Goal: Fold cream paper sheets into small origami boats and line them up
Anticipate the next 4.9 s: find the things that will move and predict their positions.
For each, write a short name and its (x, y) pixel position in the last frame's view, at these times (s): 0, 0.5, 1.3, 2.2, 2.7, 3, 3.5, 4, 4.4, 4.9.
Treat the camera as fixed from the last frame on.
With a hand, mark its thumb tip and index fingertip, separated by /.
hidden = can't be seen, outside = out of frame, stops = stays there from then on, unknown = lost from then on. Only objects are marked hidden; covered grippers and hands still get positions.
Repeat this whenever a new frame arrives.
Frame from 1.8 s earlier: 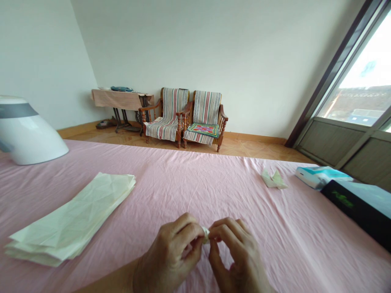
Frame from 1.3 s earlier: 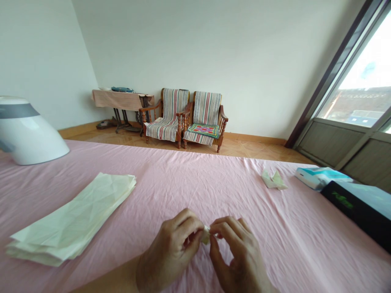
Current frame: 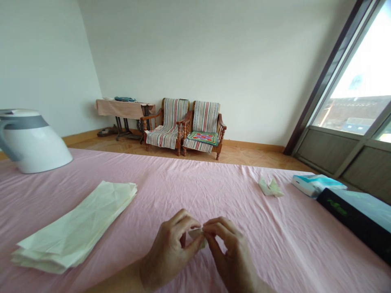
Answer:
cream origami paper boat: (199, 236) (201, 236) (202, 234) (203, 232) (202, 234) (202, 231) (201, 216) (203, 224) (203, 229) (206, 226)
left hand: (200, 235)/(202, 234) (198, 232)/(199, 238) (196, 231)/(200, 233) (198, 228)/(200, 234) (199, 230)/(201, 234) (197, 227)/(201, 234) (184, 208)/(183, 215) (186, 216)/(182, 225) (180, 228)/(183, 230) (199, 243)/(207, 244)
right hand: (208, 233)/(201, 237) (210, 233)/(205, 240) (212, 233)/(207, 233) (213, 231)/(209, 236) (212, 232)/(207, 237) (213, 233)/(207, 239) (223, 225)/(219, 225) (222, 224)/(224, 230) (223, 230)/(222, 231) (224, 226)/(221, 226)

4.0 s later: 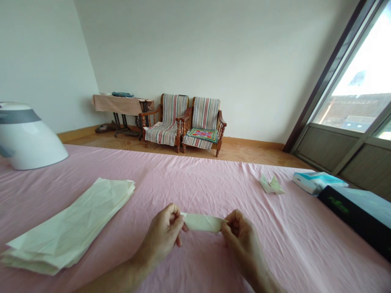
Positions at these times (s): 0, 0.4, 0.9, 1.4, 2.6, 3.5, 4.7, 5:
left hand: (185, 214)/(181, 224) (179, 227)/(182, 228) (199, 242)/(206, 243) (196, 237)/(206, 234) (190, 235)/(197, 235) (192, 237)/(203, 233) (187, 243)/(194, 241) (184, 236)/(190, 240)
right hand: (222, 223)/(225, 229) (223, 228)/(222, 229) (223, 224)/(221, 224) (223, 232)/(213, 222) (209, 245)/(205, 230) (204, 246)/(199, 228) (208, 244)/(206, 228) (216, 235)/(214, 222)

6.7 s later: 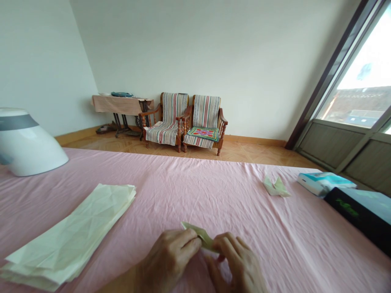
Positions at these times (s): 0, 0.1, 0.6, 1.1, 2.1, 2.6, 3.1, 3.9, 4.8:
cream origami paper boat: (202, 236) (204, 235) (203, 250) (204, 250) (202, 249) (203, 246) (202, 241) (234, 202) (251, 186)
left hand: (200, 248)/(205, 250) (198, 244)/(205, 248) (195, 241)/(205, 250) (198, 243)/(197, 258) (195, 246)/(194, 257) (190, 246)/(195, 253) (188, 245)/(194, 255) (188, 242)/(203, 223) (186, 242)/(204, 231)
right hand: (216, 251)/(214, 255) (220, 250)/(216, 243) (217, 248)/(207, 250) (210, 246)/(200, 245) (213, 246)/(204, 249) (211, 284)/(213, 276) (215, 262)/(212, 274) (245, 217)/(242, 222) unknown

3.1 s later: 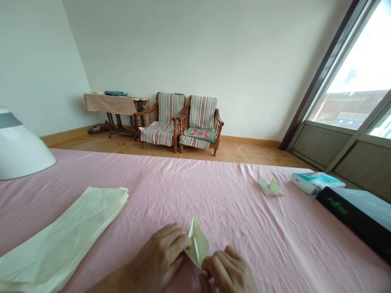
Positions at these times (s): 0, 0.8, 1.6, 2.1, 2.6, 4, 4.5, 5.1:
cream origami paper boat: (197, 245) (230, 203) (246, 187) (254, 180) stops
left hand: (182, 250)/(188, 259) (183, 246)/(198, 226) (181, 247)/(199, 234) (180, 246)/(198, 235) (184, 246)/(196, 248) (112, 211)/(116, 192) (113, 210)/(114, 195) (105, 205)/(103, 216)
right hand: (210, 266)/(206, 279) (240, 218)/(238, 224) unknown

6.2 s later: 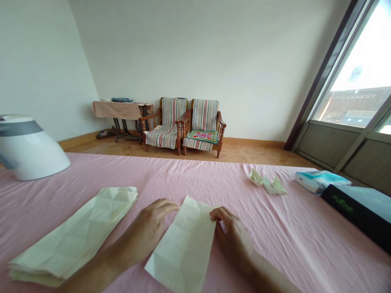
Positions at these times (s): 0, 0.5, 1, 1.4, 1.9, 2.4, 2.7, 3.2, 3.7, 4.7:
creased cream paper sheet: (185, 243) (186, 244) (197, 244) (202, 237) (201, 234) (200, 236) (200, 233) (199, 245) (201, 227) (199, 228)
left hand: (163, 220)/(184, 211) (175, 237)/(185, 239) (181, 256)/(186, 258) (182, 248)/(188, 236) (177, 240)/(184, 210) (178, 241)/(189, 234) (176, 242)/(172, 199) (182, 254)/(183, 261) (175, 237)/(176, 203) (175, 237)/(187, 235)
right hand: (218, 223)/(212, 225) (219, 221)/(212, 220) (215, 257)/(208, 252) (214, 240)/(211, 235) (217, 235)/(223, 210) (216, 240)/(213, 225) (219, 235)/(228, 207) (214, 258)/(211, 256) (221, 235)/(220, 216) (218, 236)/(212, 228)

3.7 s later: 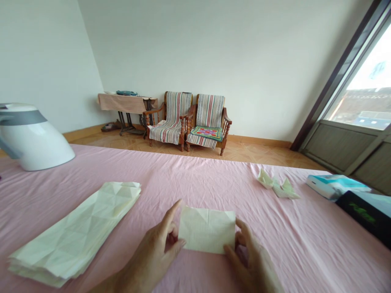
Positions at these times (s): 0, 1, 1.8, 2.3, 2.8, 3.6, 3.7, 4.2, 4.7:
left hand: (179, 239)/(182, 203) (179, 238)/(192, 237) (179, 238)/(190, 243) (191, 253)/(209, 240) (195, 268)/(203, 254) (187, 250)/(183, 267) (187, 247)/(181, 266) (193, 249)/(198, 253) (188, 250)/(194, 256)
right hand: (229, 241)/(228, 219) (225, 240)/(218, 231) (224, 238)/(219, 229) (226, 239)/(221, 229) (205, 272)/(202, 244) (228, 261)/(224, 249) (231, 257)/(228, 249) (199, 275)/(199, 233) (213, 243)/(222, 215)

